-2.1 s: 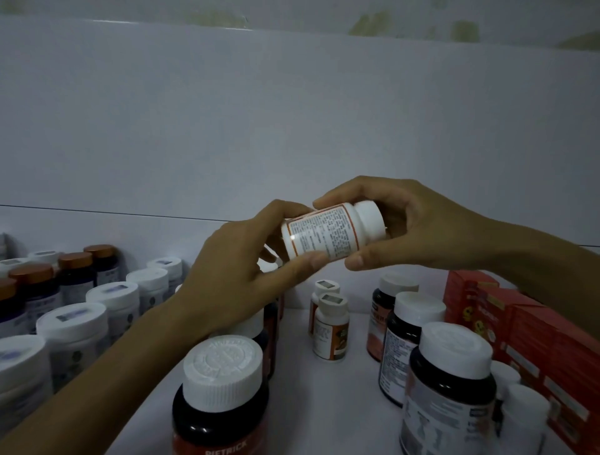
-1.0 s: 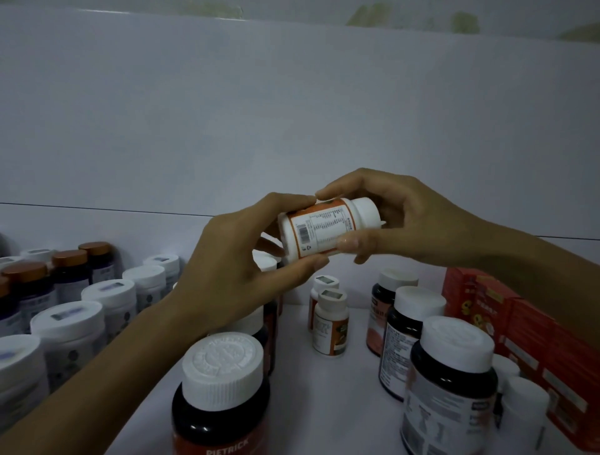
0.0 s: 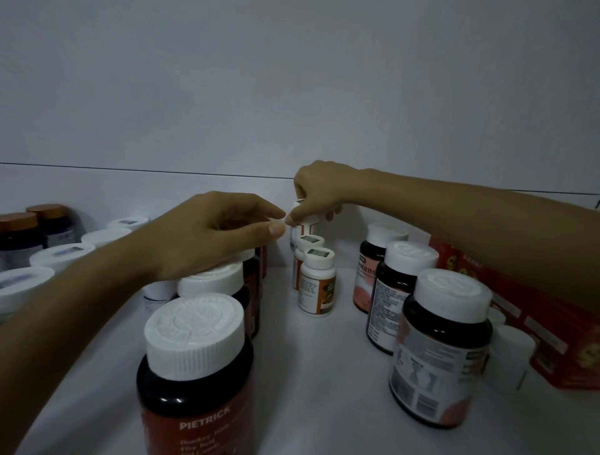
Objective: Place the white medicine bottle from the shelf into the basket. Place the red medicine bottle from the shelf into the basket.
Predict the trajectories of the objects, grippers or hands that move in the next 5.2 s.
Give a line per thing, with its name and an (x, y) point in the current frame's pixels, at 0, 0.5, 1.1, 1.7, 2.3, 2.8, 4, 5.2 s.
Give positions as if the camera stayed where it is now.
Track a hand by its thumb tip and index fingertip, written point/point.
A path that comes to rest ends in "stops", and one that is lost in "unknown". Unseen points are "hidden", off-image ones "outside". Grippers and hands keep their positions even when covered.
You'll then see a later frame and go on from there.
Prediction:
small white bottle with orange-trimmed label: (303, 230) (295, 248) (302, 234) (295, 238) (295, 238) (295, 238) (295, 238) hidden
red Fe bottle with white cap: (197, 385) (197, 385) (197, 385) (197, 385) (197, 385) (214, 385) (186, 438) hidden
left hand: (282, 224)/(294, 220) (282, 226)/(289, 218) (279, 226)/(288, 215) (253, 146)/(264, 160) (109, 258)/(160, 244) outside/(128, 358) outside/(130, 410) unknown
right hand: (286, 222)/(310, 202) (287, 234)/(309, 216) (285, 224)/(310, 215) (295, 176)/(309, 164) outside/(241, 272) outside/(234, 334) outside/(188, 389) unknown

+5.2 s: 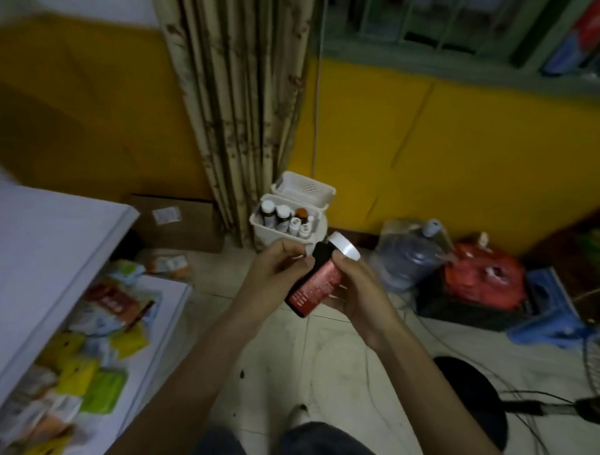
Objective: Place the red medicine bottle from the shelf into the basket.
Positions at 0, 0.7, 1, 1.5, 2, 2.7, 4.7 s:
red Fe bottle with white cap: (321, 276) (347, 208) (324, 212) (293, 221) (285, 225) (280, 229) (282, 234)
left hand: (314, 260)/(311, 260) (345, 206)/(344, 189) (316, 219)/(313, 201) (294, 232)/(278, 224) (291, 232)/(272, 224) (289, 229)/(266, 220) (280, 210)/(274, 201)
right hand: (328, 253)/(323, 249) (349, 196)/(354, 195) (319, 206)/(325, 201) (291, 213)/(297, 205) (279, 223)/(282, 210) (277, 230)/(276, 215) (285, 237)/(281, 220)

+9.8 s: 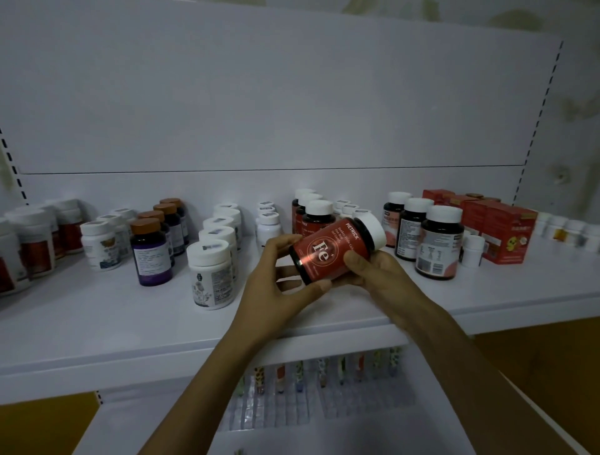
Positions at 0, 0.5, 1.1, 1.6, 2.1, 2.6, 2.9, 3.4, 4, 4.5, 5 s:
red Fe bottle with white cap: (317, 216) (317, 216) (317, 216) (317, 216) (317, 216) (311, 219) (290, 182) (284, 180) (328, 147) (335, 160) (316, 159)
left hand: (333, 284)/(306, 237) (319, 281)/(299, 237) (318, 290)/(305, 231) (341, 299)/(324, 241) (341, 279)/(313, 252) (322, 258)/(296, 242) (277, 232)/(287, 237) (273, 209)/(256, 192) (319, 175)/(295, 139) (311, 192)/(298, 157) (314, 193)/(277, 157)
right hand: (342, 260)/(328, 244) (339, 262)/(328, 240) (332, 265)/(336, 239) (315, 276)/(344, 223) (343, 204)/(352, 199) (300, 203)/(328, 201) (297, 145)/(306, 163) (300, 144)/(293, 147) (355, 119)/(336, 115) (366, 156)/(347, 131) (349, 147)/(330, 124)

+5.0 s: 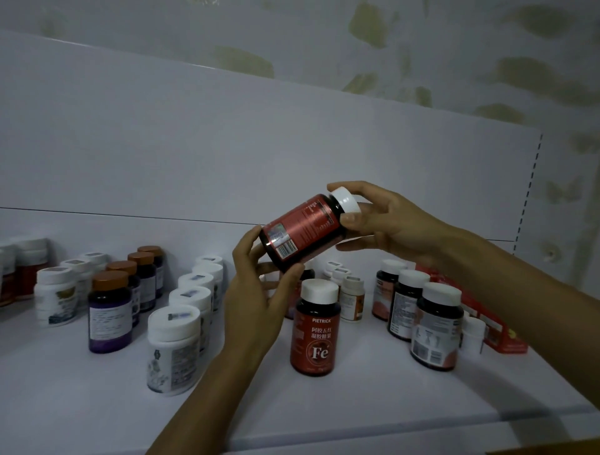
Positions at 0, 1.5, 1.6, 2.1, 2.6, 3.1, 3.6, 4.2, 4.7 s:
red Fe bottle with white cap: (308, 229) (307, 279) stops
red Fe bottle with white cap: (300, 286) (293, 274) (295, 268) (317, 241) (325, 254) (315, 255) (310, 261) (312, 253) (306, 235)
left hand: (303, 266)/(265, 224) (308, 280)/(304, 249) (301, 280)/(285, 243) (316, 283)/(268, 226) (315, 285)/(277, 232) (316, 286)/(280, 241) (318, 284)/(287, 242) (311, 282)/(277, 238) (303, 280)/(284, 243)
right hand: (344, 221)/(326, 193) (277, 259)/(307, 258) (282, 255)/(306, 251) (342, 223)/(331, 217) (337, 232)/(323, 232) (341, 254)/(317, 217) (334, 252)/(314, 221) (337, 228)/(322, 215) (308, 221)/(304, 205)

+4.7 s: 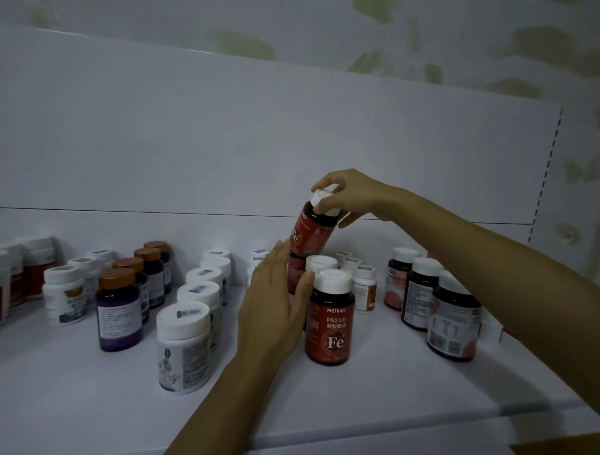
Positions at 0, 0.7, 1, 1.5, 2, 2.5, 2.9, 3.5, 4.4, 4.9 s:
red Fe bottle with white cap: (315, 225) (308, 260) stops
red Fe bottle with white cap: (296, 272) (296, 272) (299, 257) (303, 209) (308, 226) (321, 226) (322, 237) (368, 235) (310, 298) (299, 216)
left hand: (314, 273)/(293, 235) (328, 286)/(315, 248) (311, 273)/(290, 238) (286, 258)/(265, 225) (292, 243)/(274, 222) (293, 245)/(292, 220) (300, 276)/(289, 231) (337, 254)/(315, 202) (323, 322)/(306, 275) (317, 344)/(287, 277)
right hand: (316, 211)/(311, 194) (290, 242)/(317, 240) (282, 246)/(306, 235) (306, 184)/(318, 177) (334, 188)/(328, 184) (346, 209)/(325, 181) (350, 223)/(333, 201) (395, 228)/(365, 182) (340, 200)/(315, 195) (312, 196)/(313, 174)

